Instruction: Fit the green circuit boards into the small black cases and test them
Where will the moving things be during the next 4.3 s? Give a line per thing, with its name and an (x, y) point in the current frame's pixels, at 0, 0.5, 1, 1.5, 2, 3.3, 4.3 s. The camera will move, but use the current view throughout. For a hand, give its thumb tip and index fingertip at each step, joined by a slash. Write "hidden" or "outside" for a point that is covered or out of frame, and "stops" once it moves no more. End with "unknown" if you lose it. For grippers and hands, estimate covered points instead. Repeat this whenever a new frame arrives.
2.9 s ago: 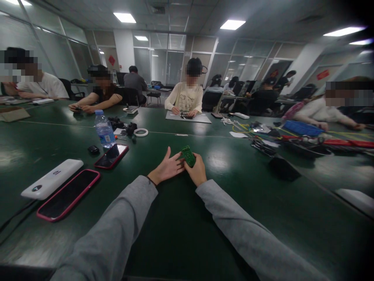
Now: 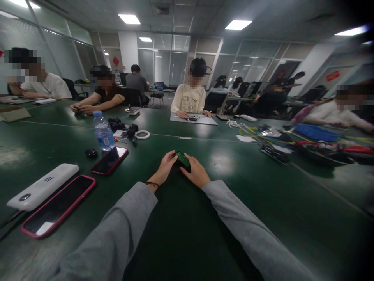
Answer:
small black case: (182, 162) (186, 164) stops

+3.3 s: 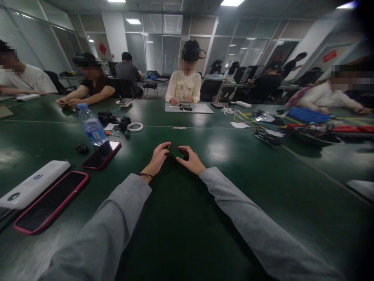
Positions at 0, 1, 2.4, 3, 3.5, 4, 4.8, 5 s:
green circuit board: (175, 151) (175, 151) (176, 151) (170, 156) (167, 154) (164, 152) (167, 152) (168, 152)
small black case: (177, 155) (177, 155) (178, 153) (173, 151) (172, 151) (174, 148) (180, 151) (180, 150)
left hand: (169, 151)/(170, 143) (168, 147)/(170, 143) (168, 145)/(169, 142) (165, 145)/(178, 148) (160, 143)/(175, 145) (155, 143)/(170, 143) stops
right hand: (178, 159)/(179, 148) (178, 159)/(179, 148) (179, 156)/(181, 147) (177, 160)/(174, 148) (173, 159)/(177, 144) (177, 156)/(180, 142) (189, 147)/(182, 143) (182, 150)/(182, 144)

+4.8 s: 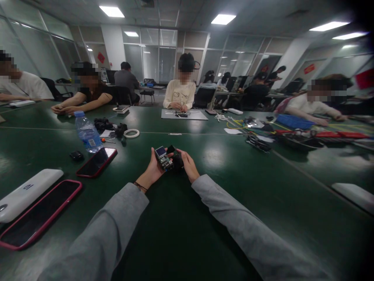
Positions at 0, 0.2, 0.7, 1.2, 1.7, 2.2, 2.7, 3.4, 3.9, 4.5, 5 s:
green circuit board: (164, 158) (165, 158) (164, 158) (162, 157) (162, 158) (162, 157) (163, 157) (160, 155) (177, 153) (229, 146) (302, 151)
small black case: (176, 158) (176, 156) (176, 156) (176, 159) (253, 150) (273, 162) (270, 163) stops
left hand: (154, 148)/(168, 148) (154, 148)/(167, 148) (153, 148)/(167, 148) (151, 148)/(165, 148) (151, 149)/(166, 148) (152, 149)/(167, 148) (153, 149)/(167, 148) (153, 149)/(165, 151) (161, 149)/(174, 148) (162, 151)/(175, 151) unknown
right hand: (184, 153)/(178, 149) (178, 157)/(178, 151) (180, 156)/(185, 150) (175, 167)/(180, 152) (249, 159)/(265, 150) (270, 170)/(285, 164) (262, 159)/(284, 152) (166, 165)/(161, 154) (175, 159)/(179, 147) (226, 149)/(232, 141) (287, 154)/(307, 149)

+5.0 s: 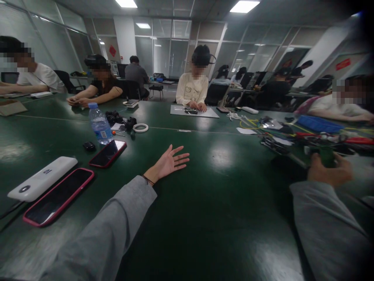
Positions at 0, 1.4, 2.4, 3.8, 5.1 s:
green circuit board: (326, 156) hidden (186, 163) (185, 162) (184, 159)
small black case: (289, 167) hidden (187, 167) (189, 165) (193, 166)

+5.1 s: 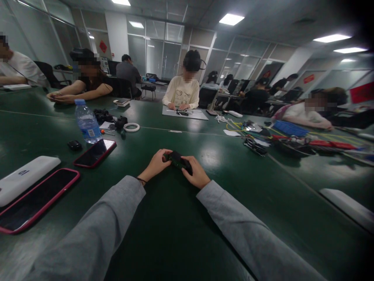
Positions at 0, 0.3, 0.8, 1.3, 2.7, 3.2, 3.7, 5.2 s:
green circuit board: (175, 158) (174, 160) (173, 160) (172, 160) (174, 159) (172, 157) (170, 152) (167, 150)
small black case: (183, 164) (181, 163) (179, 162) (181, 160) (183, 157) (191, 154) (190, 153) (282, 170)
left hand: (171, 161)/(172, 152) (168, 157)/(166, 150) (168, 157)/(168, 155) (167, 156)/(167, 155) (177, 170)/(170, 147) (176, 168)/(169, 145) (175, 165)/(168, 142) (173, 160)/(158, 138)
right hand: (183, 169)/(182, 158) (179, 172)/(181, 158) (180, 172)/(179, 156) (181, 170)/(178, 157) (187, 163)/(185, 154) (201, 155)/(197, 155) (195, 157)/(198, 154) unknown

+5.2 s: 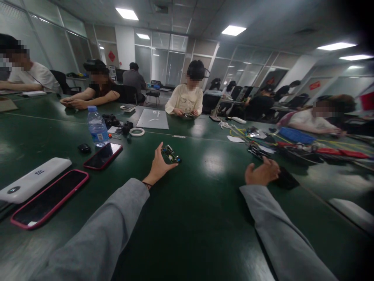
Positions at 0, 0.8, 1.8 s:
green circuit board: (171, 155) (174, 158) (179, 162)
left hand: (177, 165)/(163, 143) (178, 165)/(171, 148) (169, 153)/(172, 151)

